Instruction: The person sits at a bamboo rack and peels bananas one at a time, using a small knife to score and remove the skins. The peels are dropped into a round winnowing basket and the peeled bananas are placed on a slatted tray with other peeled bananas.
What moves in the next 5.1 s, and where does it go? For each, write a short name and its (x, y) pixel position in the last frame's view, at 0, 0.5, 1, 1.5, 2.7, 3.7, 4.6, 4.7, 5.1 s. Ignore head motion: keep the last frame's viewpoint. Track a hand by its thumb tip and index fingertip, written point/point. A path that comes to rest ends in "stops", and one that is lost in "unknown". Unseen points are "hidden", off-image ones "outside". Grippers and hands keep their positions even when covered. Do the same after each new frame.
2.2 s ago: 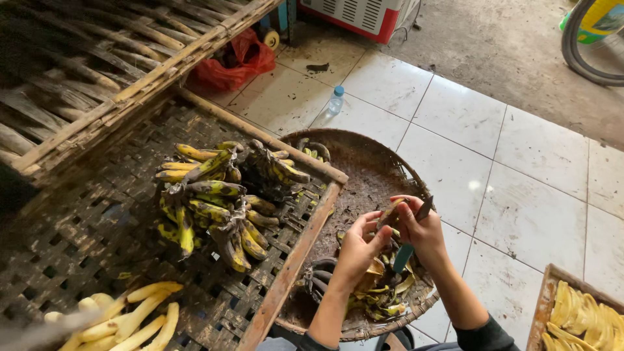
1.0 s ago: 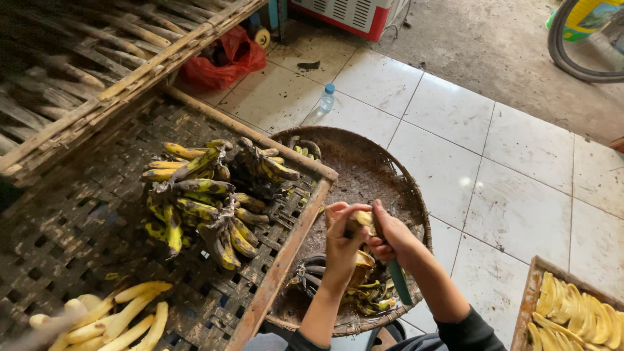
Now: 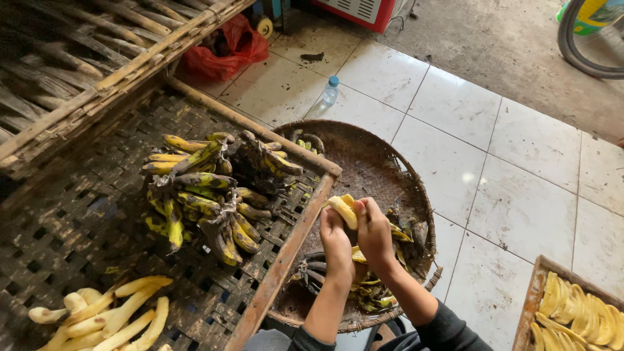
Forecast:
small knife with teal handle: (391, 210) (396, 200) (388, 234) (379, 272) (418, 264) (411, 221) (367, 229) (359, 246) (387, 272)
small brown banana: (343, 211) (288, 224) outside stops
bunch of blackened bananas: (312, 270) (312, 270) (262, 287) (314, 276) (364, 236) hidden hidden hidden (333, 240)
short dark overripe banana: hidden hidden hidden hidden hidden (405, 196) (336, 218) (334, 218) (210, 250)
yellow-brown banana peel: (357, 205) (372, 204) hidden hidden hidden hidden hidden hidden hidden
dark brown banana peel: hidden hidden hidden hidden hidden hidden hidden (345, 218) (367, 225)
left hand: (330, 211)/(342, 205) (289, 215)/(289, 209) (173, 228)/(157, 220) (333, 245)/(317, 232) (363, 257)/(363, 219) (383, 216)/(359, 185) (349, 213)/(340, 208) (341, 215)/(328, 208) (205, 237)/(194, 232)
right hand: (359, 205)/(357, 209) (380, 190)/(379, 198) (284, 283)/(289, 268) (322, 268)/(322, 255) (369, 247)/(378, 243) (404, 187)/(393, 175) (344, 213)/(346, 207) (343, 213)/(338, 211) (360, 213)/(365, 206)

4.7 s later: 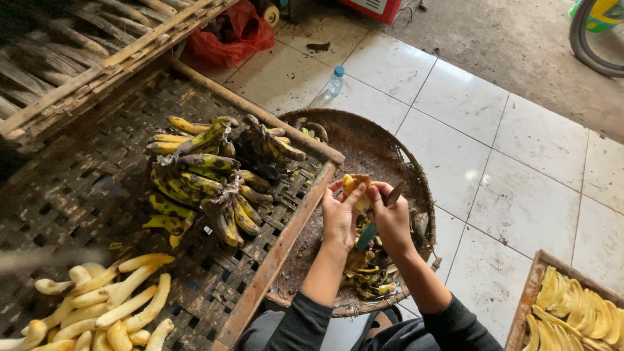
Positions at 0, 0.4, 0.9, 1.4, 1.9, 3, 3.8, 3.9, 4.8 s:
small knife with teal handle: (380, 214) (406, 242) hidden hidden hidden (338, 210) (337, 172) (332, 171) (351, 180)
round woven winnowing basket: (349, 210) (349, 210) (349, 210) (340, 205) (353, 190) (308, 154) stops
short dark overripe banana: (353, 188) (230, 214) hidden hidden hidden hidden hidden hidden hidden
dark brown banana peel: (364, 190) (386, 196) (335, 263) (335, 263) (335, 263) hidden hidden hidden hidden
left hand: (360, 187)/(345, 180) (225, 200)/(213, 195) (48, 345)/outside (257, 285)/(261, 274) (259, 240)/(257, 231) (310, 160)/(319, 161) (323, 168)/(312, 157) (323, 171)/(312, 157) (316, 164)/(308, 149)
right hand: (366, 181)/(359, 180) (381, 182)/(386, 177) (363, 283)/(384, 296) (346, 265)/(348, 276) (391, 188)/(405, 181) (320, 174)/(318, 184) (336, 177)/(348, 149) (335, 177)/(341, 152) (355, 154)/(345, 177)

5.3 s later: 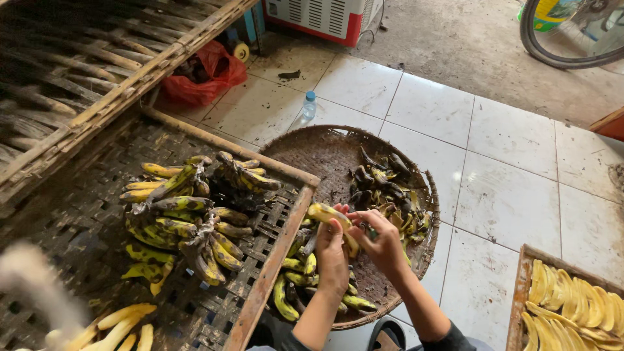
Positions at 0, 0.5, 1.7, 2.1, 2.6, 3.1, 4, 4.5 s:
small knife with teal handle: (363, 225) (370, 226) hidden (361, 257) (375, 254) (389, 252) (381, 253) hidden
long green-yellow banana: (332, 220) (336, 231) (322, 236) (336, 245) (99, 336) (109, 334) stops
green-yellow spotted banana: hidden hidden hidden hidden hidden (358, 241) (347, 228) (353, 260)
left hand: (332, 219)/(339, 205) (330, 226)/(330, 219) (319, 224)/(307, 224) (328, 231)/(332, 233) (84, 319)/outside (362, 239)/(373, 231) (345, 233)/(346, 218) (364, 255)/(367, 243)
right hand: (351, 225)/(351, 213) (356, 218)/(353, 219) (369, 230)/(384, 198) (360, 244)/(356, 230) (353, 314)/(354, 297) (378, 244)/(369, 255) (386, 230)/(373, 239) (409, 210)/(405, 215)

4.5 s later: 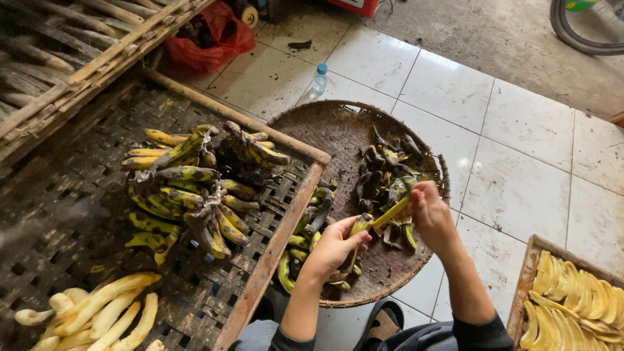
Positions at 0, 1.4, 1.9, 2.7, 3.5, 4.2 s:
small knife with teal handle: hidden hidden hidden (378, 214) (443, 174) (373, 218)
green-yellow spotted banana: (355, 239) (195, 228) (67, 252) stops
grey-black skinned banana: hidden hidden (347, 240) (342, 221) (357, 232) (352, 217)
green-yellow banana peel: (392, 213) (410, 198) hidden hidden hidden hidden
left hand: (367, 234)/(371, 223) (192, 225)/(181, 222) (302, 211)/(300, 206) (339, 216)/(328, 204) (360, 219)/(364, 217) (340, 205)/(348, 202)
right hand: (417, 191)/(412, 197) (407, 188)/(414, 188) (355, 228)/(355, 225) (387, 215)/(374, 218) (447, 172)/(439, 180) (364, 212)/(366, 215)

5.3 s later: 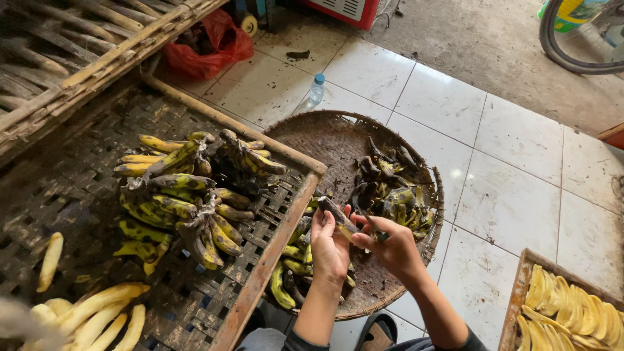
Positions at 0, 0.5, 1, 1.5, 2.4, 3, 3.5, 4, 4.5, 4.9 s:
small knife with teal handle: (374, 227) (392, 215) (379, 215) (378, 217) (379, 215) hidden hidden (349, 235) (359, 232) (368, 230)
grey-black skinned banana: (340, 220) (352, 236) (357, 232) (353, 230) (353, 219) (232, 225) (9, 323) stops
dark curved banana: hidden hidden hidden hidden hidden hidden (349, 221) (322, 220) (328, 224) (336, 218)
grey-black banana peel: hidden hidden hidden hidden (365, 213) (400, 199) hidden hidden hidden hidden
left hand: (327, 213)/(329, 204) (349, 219)/(353, 202) (354, 213)/(358, 210) (345, 217)/(350, 213) (358, 215)/(353, 213) (211, 216)/(221, 206) (327, 217)/(301, 184) (306, 210)/(308, 211) (321, 217)/(319, 211) (332, 220)/(329, 208)
right hand: (356, 240)/(359, 220) (383, 212)/(385, 204) (361, 220)/(364, 215) (362, 215)/(360, 213) (373, 206)/(364, 210) (405, 205)/(406, 193) (351, 220)/(347, 205) (351, 237)/(360, 209) (358, 223)/(362, 221) (370, 213)/(354, 218)

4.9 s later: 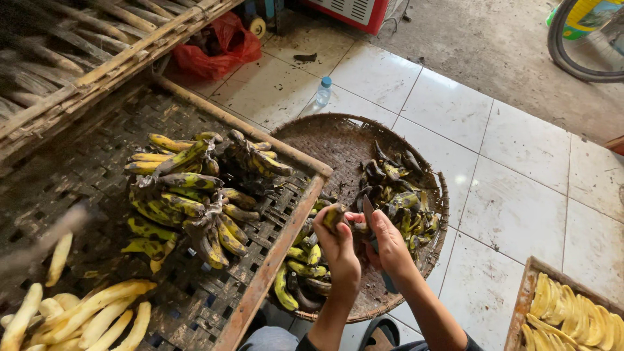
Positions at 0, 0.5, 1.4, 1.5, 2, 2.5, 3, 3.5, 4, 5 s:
small knife with teal handle: (374, 234) (352, 235) (368, 229) (370, 228) (379, 225) (371, 228) (379, 208) (372, 215) (372, 207) hidden
dark curved banana: (343, 220) (346, 203) (348, 217) (345, 216) (355, 225) (350, 227) (357, 217) (334, 215) (335, 218) (65, 350)
left hand: (339, 222)/(336, 210) (344, 210)/(353, 201) (339, 212)/(347, 208) (337, 214)/(349, 208) (332, 205)/(338, 199) (337, 209)/(349, 205) (358, 209)/(353, 206) (346, 208)/(344, 211) (348, 210)/(343, 213) (260, 210)/(242, 201)
right hand: (377, 217)/(360, 221) (362, 233)/(353, 230) (354, 225)/(360, 219) (354, 224)/(358, 219) (365, 219)/(367, 214) (356, 222)/(361, 225) (367, 208)/(366, 205) (354, 209)/(359, 189) (351, 216)/(351, 208) (351, 251)/(356, 243)

